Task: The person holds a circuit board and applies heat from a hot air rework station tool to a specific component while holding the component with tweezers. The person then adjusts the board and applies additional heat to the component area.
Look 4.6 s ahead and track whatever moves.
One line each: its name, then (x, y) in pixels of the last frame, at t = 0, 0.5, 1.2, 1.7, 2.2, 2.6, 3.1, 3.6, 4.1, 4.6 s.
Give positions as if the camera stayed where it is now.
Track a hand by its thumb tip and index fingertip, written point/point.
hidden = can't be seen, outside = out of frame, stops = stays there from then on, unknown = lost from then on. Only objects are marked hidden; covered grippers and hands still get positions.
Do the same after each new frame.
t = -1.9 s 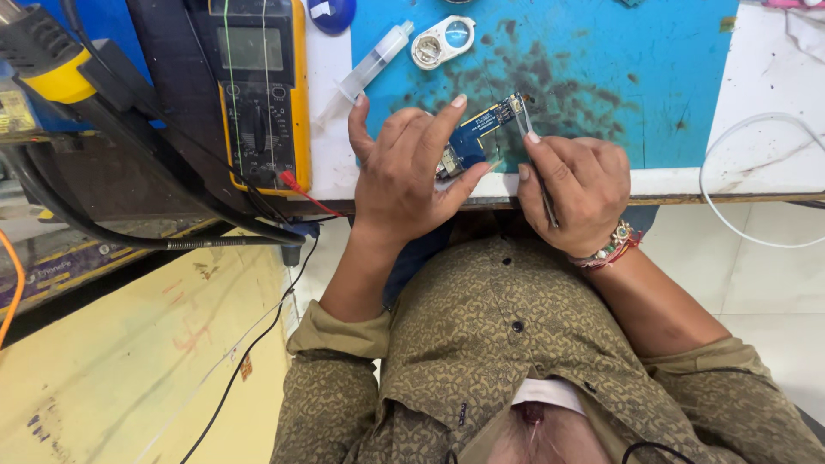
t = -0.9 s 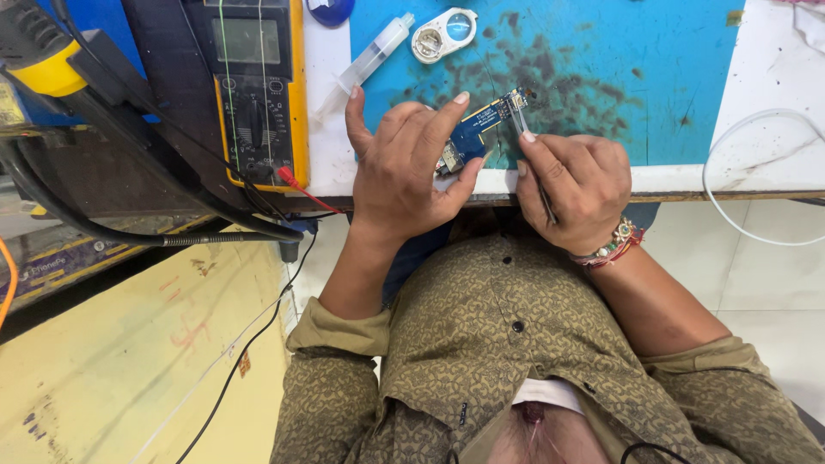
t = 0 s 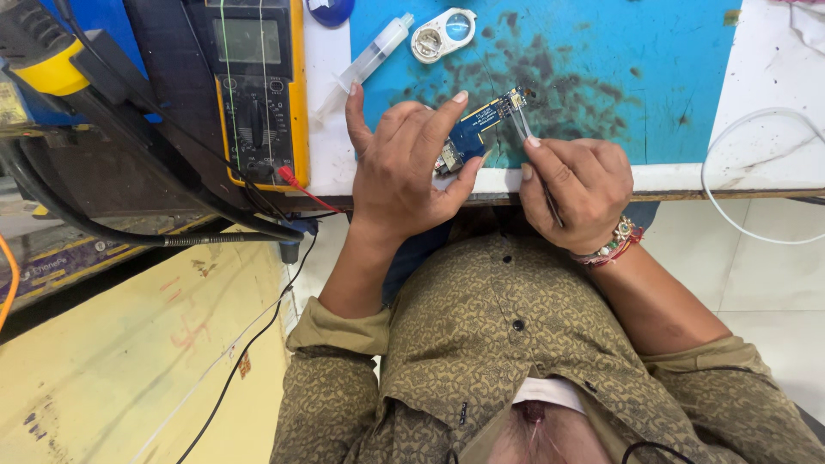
blue L-shaped circuit board: (472, 128) (472, 129) (473, 121) (469, 119) (469, 119) (469, 120) (467, 122) (465, 122) (466, 122) (507, 155)
metal tweezers: (538, 162) (537, 163) (556, 168) (560, 169) (558, 174) (547, 169) (541, 168) (554, 164) (564, 165) (564, 157)
left hand: (479, 157)/(462, 93) (479, 157)/(461, 94) (463, 158)/(444, 102) (455, 157)/(441, 105) (459, 163)/(444, 104) (457, 165)/(444, 106) (457, 165)/(446, 109) (460, 163)/(442, 108) (462, 171)/(433, 118) (471, 196)/(469, 159)
right hand: (532, 163)/(530, 139) (531, 165)/(529, 139) (551, 165)/(555, 146) (554, 171)/(562, 154) (550, 173)/(556, 157) (539, 170)/(542, 155) (533, 171)/(536, 155) (546, 166)/(553, 152) (553, 168)/(558, 149) (494, 203)/(549, 149)

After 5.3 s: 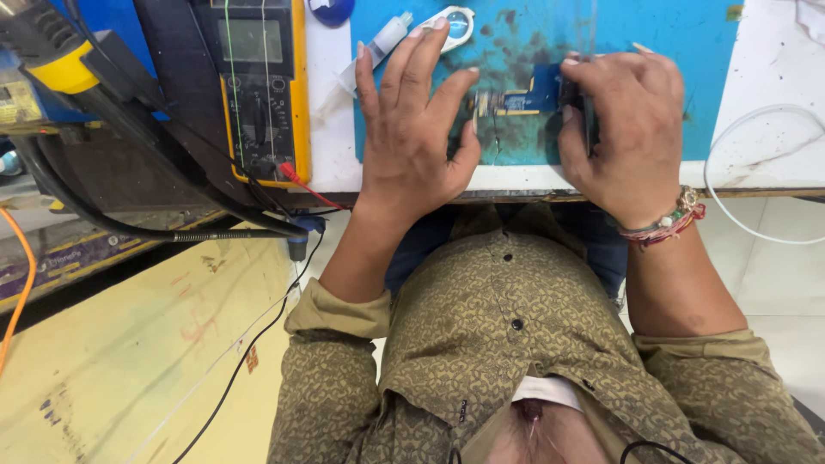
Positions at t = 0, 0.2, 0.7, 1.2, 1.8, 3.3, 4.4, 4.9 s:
blue L-shaped circuit board: (539, 98) (529, 96) (529, 85) stops
metal tweezers: (588, 93) (596, 100) (540, 140) (538, 145) stops
left hand: (468, 128)/(467, 79) (464, 141)/(464, 103) (470, 139)/(470, 111) (473, 135)/(474, 109) stops
right hand: (572, 109)/(571, 72) (569, 110)/(584, 70) (525, 135)/(532, 112) (523, 139)/(527, 122) (525, 139)/(528, 122) (526, 142)/(526, 129) (524, 141)/(524, 127) (524, 147)/(523, 134)

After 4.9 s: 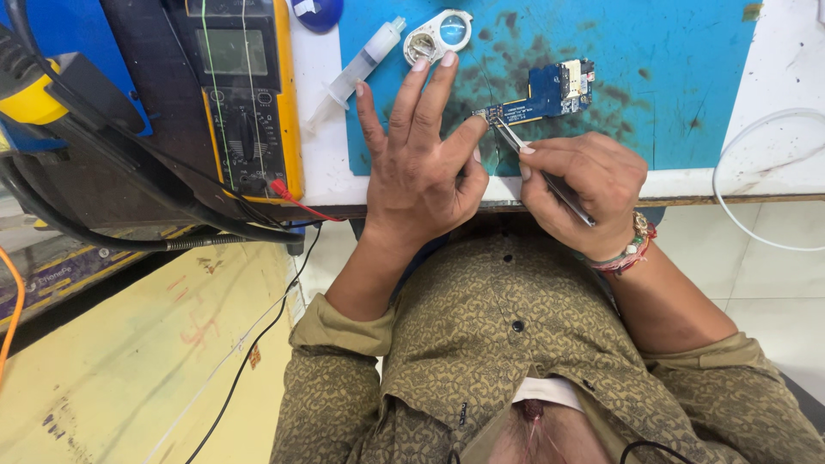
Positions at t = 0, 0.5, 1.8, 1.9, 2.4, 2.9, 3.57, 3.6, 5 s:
metal tweezers: (543, 171) (546, 167) (551, 201) (561, 202) (570, 201) (663, 148) (641, 162) (641, 162) (636, 158)
left hand: (475, 154)/(482, 126) (475, 154)/(481, 126) (493, 178)/(492, 167) (491, 171)/(484, 163) (470, 146)/(457, 136) (474, 153)/(452, 167) (465, 148)/(463, 128) (464, 148)/(463, 128) (475, 150)/(464, 112)
right hand: (531, 167)/(530, 156) (533, 161)/(532, 149) (533, 190)/(542, 185) (540, 189)/(551, 185) (549, 192)/(561, 182) (652, 130)/(664, 127) (626, 140)/(641, 136) (626, 140)/(641, 136) (620, 136)/(634, 136)

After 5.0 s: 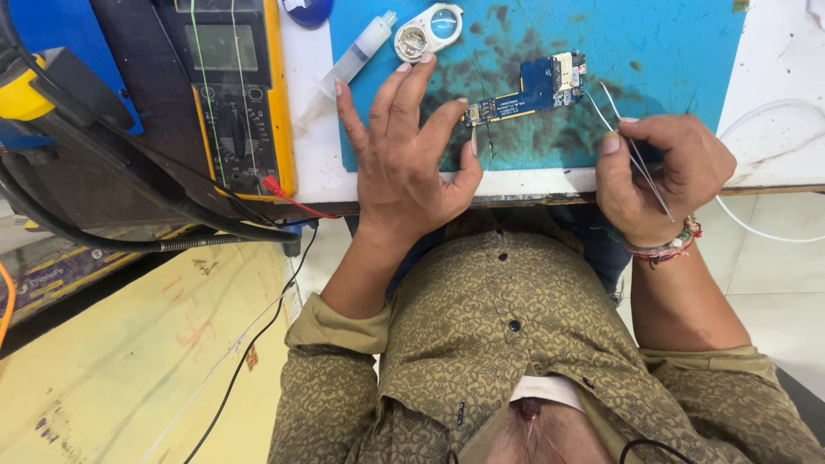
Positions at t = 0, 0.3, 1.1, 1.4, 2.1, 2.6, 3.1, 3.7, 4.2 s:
metal tweezers: (633, 152) (633, 151) (631, 150) (634, 140) (638, 145) (596, 152) (595, 148) (552, 155) (540, 168)
clear plastic syringe: (355, 58) (355, 58) (355, 58) (355, 58) (408, 100) (465, 126) (467, 127) (422, 84) (424, 95)
left hand: (470, 146)/(459, 108) (470, 144)/(455, 114) (469, 143)/(454, 111) (467, 143)/(456, 107) (414, 121)/(391, 96) (468, 136)/(456, 109) (471, 136)/(457, 112) (463, 132)/(456, 118) (482, 140)/(473, 122)
right hand: (617, 130)/(630, 130) (616, 129)/(630, 129) (614, 128)/(629, 126) (618, 121)/(633, 118) (609, 136)/(624, 126) (579, 151)/(586, 132) (579, 147)/(587, 126) (536, 149)/(538, 133) (528, 161)/(523, 146)

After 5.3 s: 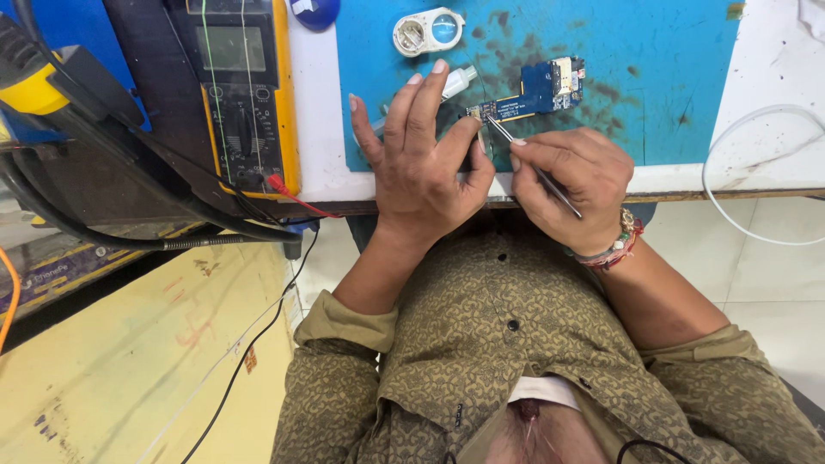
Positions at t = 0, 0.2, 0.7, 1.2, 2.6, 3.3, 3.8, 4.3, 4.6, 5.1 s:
blue L-shaped circuit board: (530, 99) (530, 99) (529, 99) (527, 103) (518, 136) stops
metal tweezers: (535, 168) (535, 168) (534, 171) (565, 95) (555, 133) stops
clear plastic syringe: (425, 98) (425, 98) (425, 98) (425, 98) (425, 98) (425, 98) (421, 103) (399, 72) (398, 65) (398, 65)
left hand: (483, 142)/(473, 125) (483, 141)/(475, 125) (484, 143)/(474, 125) (483, 140)/(470, 121) (486, 138)/(486, 121) (483, 138)/(483, 120) (485, 140)/(479, 114) (485, 140)/(474, 107) stops
right hand: (522, 161)/(518, 144) (524, 161)/(520, 146) (525, 164)/(520, 151) (541, 127)/(546, 78) (542, 126)/(546, 114) (533, 132)/(537, 127) (533, 132)/(536, 127) (532, 134)/(535, 129) (531, 135)/(532, 128) (536, 133)/(537, 119)

